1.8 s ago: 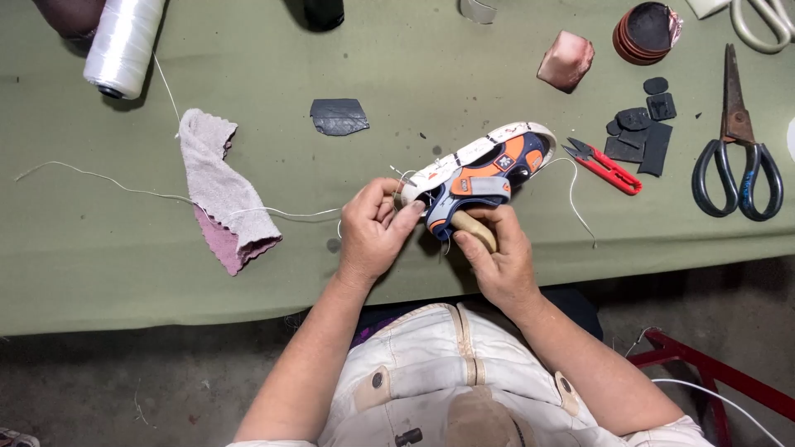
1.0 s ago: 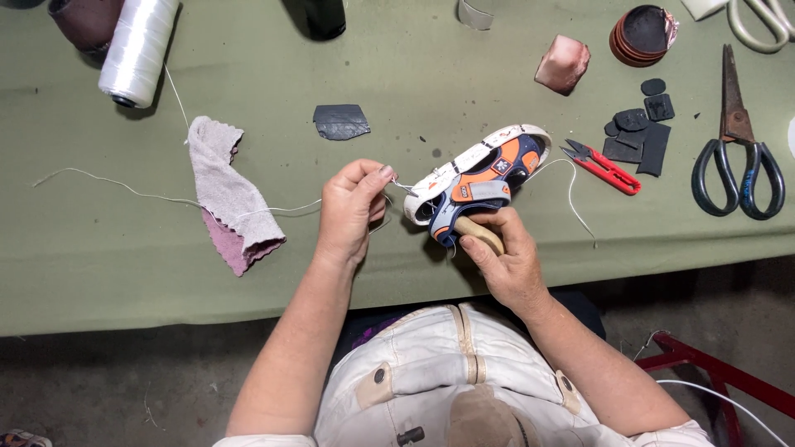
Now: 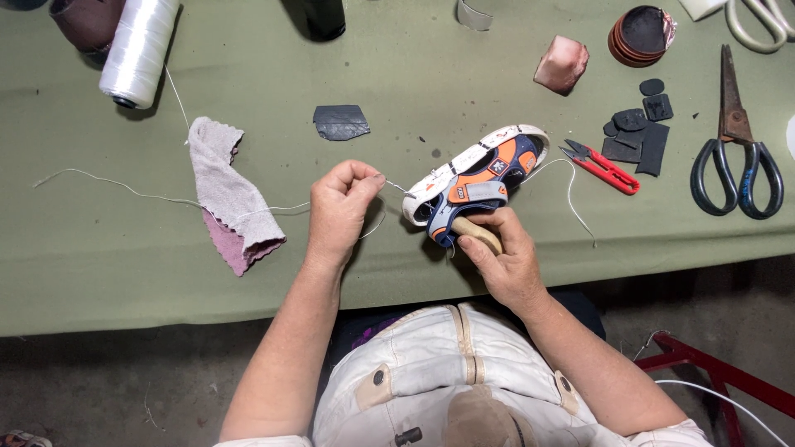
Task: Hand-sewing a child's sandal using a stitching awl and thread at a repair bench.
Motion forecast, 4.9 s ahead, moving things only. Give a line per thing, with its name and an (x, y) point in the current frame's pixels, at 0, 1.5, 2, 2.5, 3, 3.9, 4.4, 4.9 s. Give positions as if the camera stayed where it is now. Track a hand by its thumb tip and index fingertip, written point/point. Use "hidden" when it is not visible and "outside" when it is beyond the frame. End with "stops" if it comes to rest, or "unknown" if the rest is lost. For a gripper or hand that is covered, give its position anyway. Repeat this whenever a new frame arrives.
wooden-handled stitching awl: (471, 230) (472, 222) (459, 236) stops
length of white thread: (307, 205) (326, 198) (326, 198) (325, 193) (322, 195) (313, 187) stops
left hand: (380, 178)/(380, 177) (422, 202)/(415, 188) (422, 204)/(411, 197) (417, 196)/(407, 195) (417, 196)/(407, 195) (379, 190)/(379, 192) (387, 178)/(384, 185) (385, 189)/(386, 194)
right hand: (465, 238)/(471, 220) (476, 226)/(471, 207) (451, 248)/(461, 224) (455, 250)/(454, 212) (453, 248)/(453, 218) (449, 241)/(454, 223) (445, 241)/(450, 221) (445, 247)/(460, 226)

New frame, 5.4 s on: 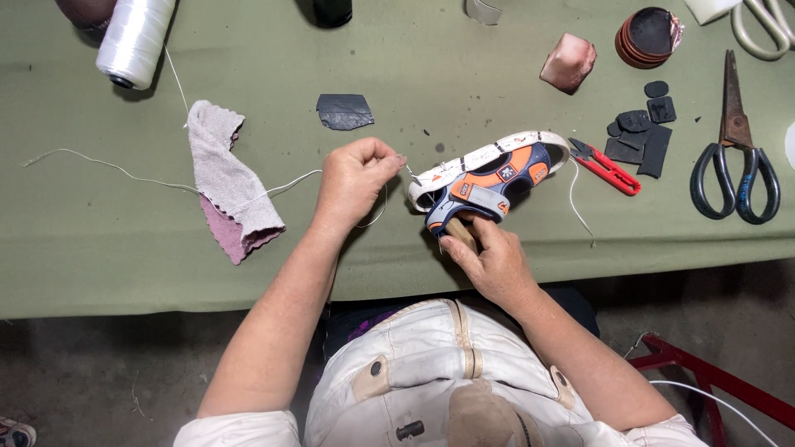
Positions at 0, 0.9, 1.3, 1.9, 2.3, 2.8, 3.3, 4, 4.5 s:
child's orange and navy sandal: (488, 179) (487, 178) (487, 178) (487, 177) (493, 172) (499, 176) (478, 155) (474, 152) (483, 167)
wooden-handled stitching awl: (458, 231) (457, 231) (458, 230) (457, 226) (461, 221) (455, 223) (452, 246) (485, 237) (486, 235)
left hand: (397, 163)/(399, 164) (387, 171)/(388, 170) (404, 158)/(406, 158) (400, 188)/(400, 189) (409, 193)/(414, 172) (431, 190)/(417, 191) (408, 169)/(395, 189) (418, 175)/(401, 190) (433, 189)/(414, 188)
right hand: (448, 243)/(461, 221) (447, 243)/(459, 220) (447, 243)/(459, 220) (447, 236)/(455, 218) (461, 223)/(451, 223) (455, 228)/(446, 196) (455, 260)/(446, 221) (479, 250)/(490, 209) (479, 237)/(469, 213)

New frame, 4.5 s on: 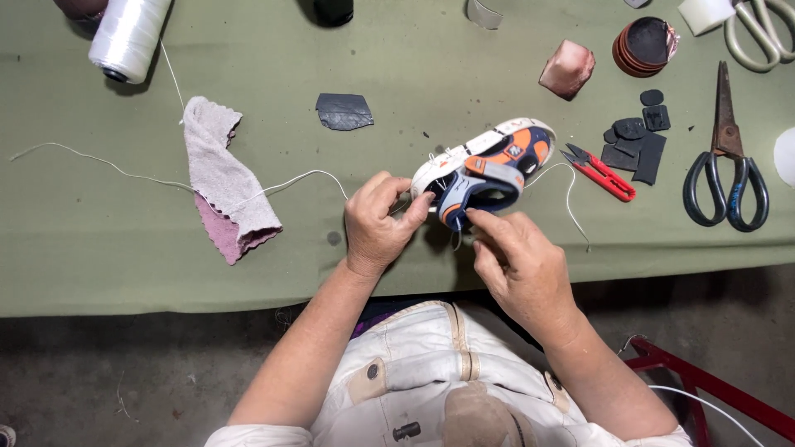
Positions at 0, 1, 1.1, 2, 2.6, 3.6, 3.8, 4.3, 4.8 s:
wooden-handled stitching awl: (484, 238) (467, 224) (464, 224) (463, 229) (459, 223) stops
left hand: (431, 192)/(413, 190) (418, 185)/(403, 197) (418, 185)/(403, 199) (424, 194)/(404, 205) (422, 194)/(408, 197) (403, 171)/(404, 174) (406, 162)/(403, 165) (422, 161)/(420, 164) (389, 173)/(392, 172)
right hand: (477, 241)/(468, 216) (467, 229)/(456, 205) (467, 231)/(455, 207) (464, 231)/(454, 211) (453, 219)/(449, 208) stops

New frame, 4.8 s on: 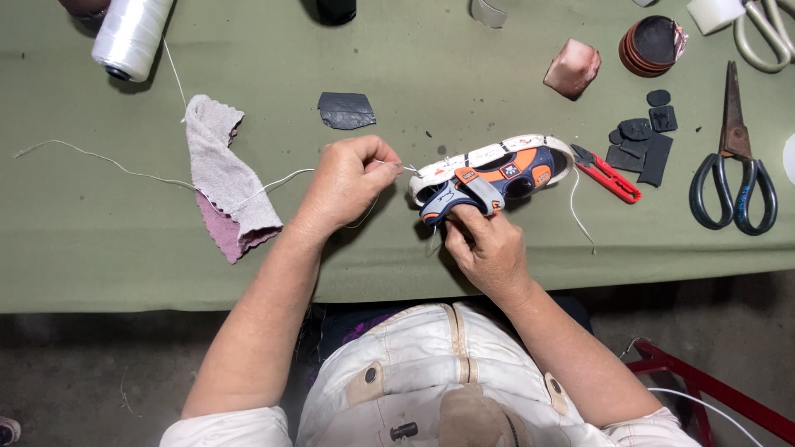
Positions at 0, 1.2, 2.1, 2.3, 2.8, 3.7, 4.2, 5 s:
child's orange and navy sandal: (491, 178) (494, 175) (494, 178) (493, 178) (482, 167) (476, 163) (478, 163) (498, 161)
wooden-handled stitching awl: (460, 227) (463, 221) (453, 220) (454, 220) (460, 237) (461, 202) (480, 189) (572, 138)
left hand: (393, 173)/(396, 172) (407, 185)/(408, 180) (422, 183)/(412, 183) (423, 182)/(413, 184) (410, 168)/(401, 175) (404, 169)/(392, 189) (405, 170)/(395, 191) (460, 206)/(435, 196)
right hand: (456, 223)/(450, 213) (457, 220)/(453, 206) (450, 229)/(460, 202) (450, 231)/(459, 202) (458, 244)/(463, 206) (472, 193)/(455, 179) (484, 205)/(482, 178) (476, 184)/(490, 186)

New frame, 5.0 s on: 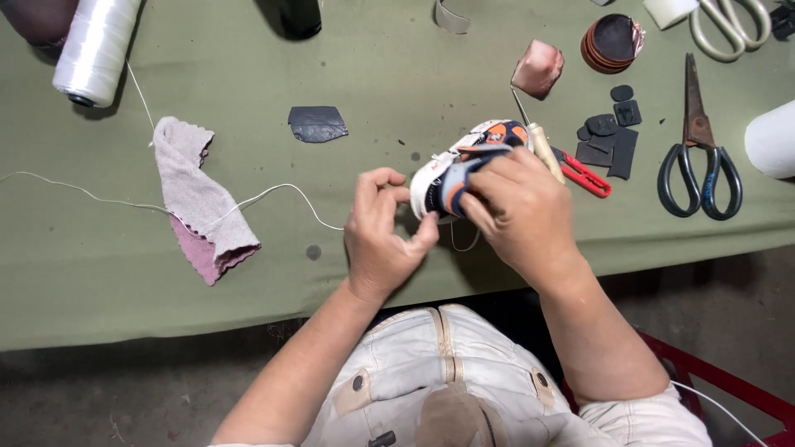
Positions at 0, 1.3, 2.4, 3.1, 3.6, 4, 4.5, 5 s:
child's orange and navy sandal: (470, 165) (502, 192) (500, 177) (492, 172) (490, 164) (489, 164) (495, 172) (495, 173)
wooden-handled stitching awl: (538, 139) (569, 146) stops
length of white thread: (298, 189) (298, 189) (335, 230) (336, 230) (332, 230) (327, 229) stops
left hand: (436, 211)/(410, 203) (456, 233)/(441, 226) (446, 213)/(430, 216) (449, 217)/(429, 221) (443, 217)/(423, 218) (441, 217)/(420, 215) (426, 211)/(416, 206) (425, 210)/(414, 206)
right hand: (449, 189)/(463, 191) (484, 222)/(498, 232) (478, 221)/(491, 211) (467, 222)/(464, 221) (462, 234)/(464, 236) (466, 214)/(468, 212) (463, 228)/(458, 210) (445, 230)/(455, 214)

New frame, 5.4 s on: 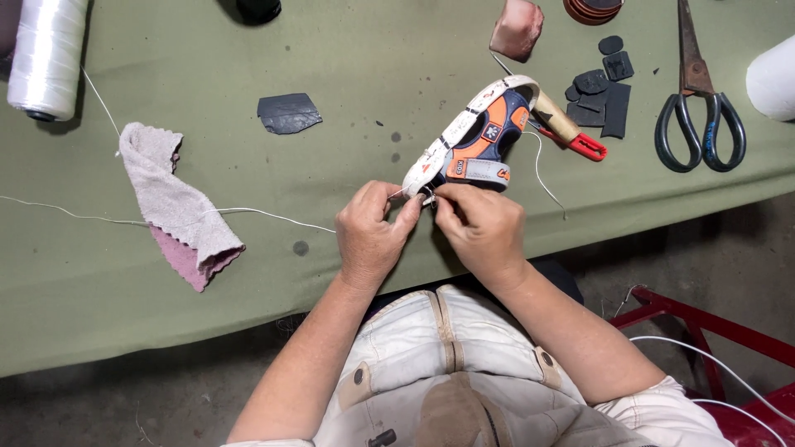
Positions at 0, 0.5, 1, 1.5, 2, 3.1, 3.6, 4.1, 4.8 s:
child's orange and navy sandal: (475, 142) (474, 141) (470, 145) (463, 144) (458, 146) (452, 133) stops
length of white thread: (309, 226) (310, 225) (308, 224) (300, 225) (296, 224) (308, 224) (304, 219) (320, 194) (324, 195)
left hand: (419, 196)/(401, 198) (417, 195)/(399, 201) (418, 197)/(397, 205) (419, 202)/(397, 209) (428, 208)/(397, 204) (409, 196)/(409, 196) (378, 176)/(376, 182) (428, 196)/(423, 195) (426, 198)/(421, 199)
right hand: (439, 195)/(438, 194) (432, 205)/(437, 197) (448, 199)/(441, 196) (451, 201)/(449, 196) (448, 183)/(447, 187) (423, 202)/(420, 190) (431, 191)/(432, 191) (434, 185)/(433, 187) (442, 187)/(437, 182)

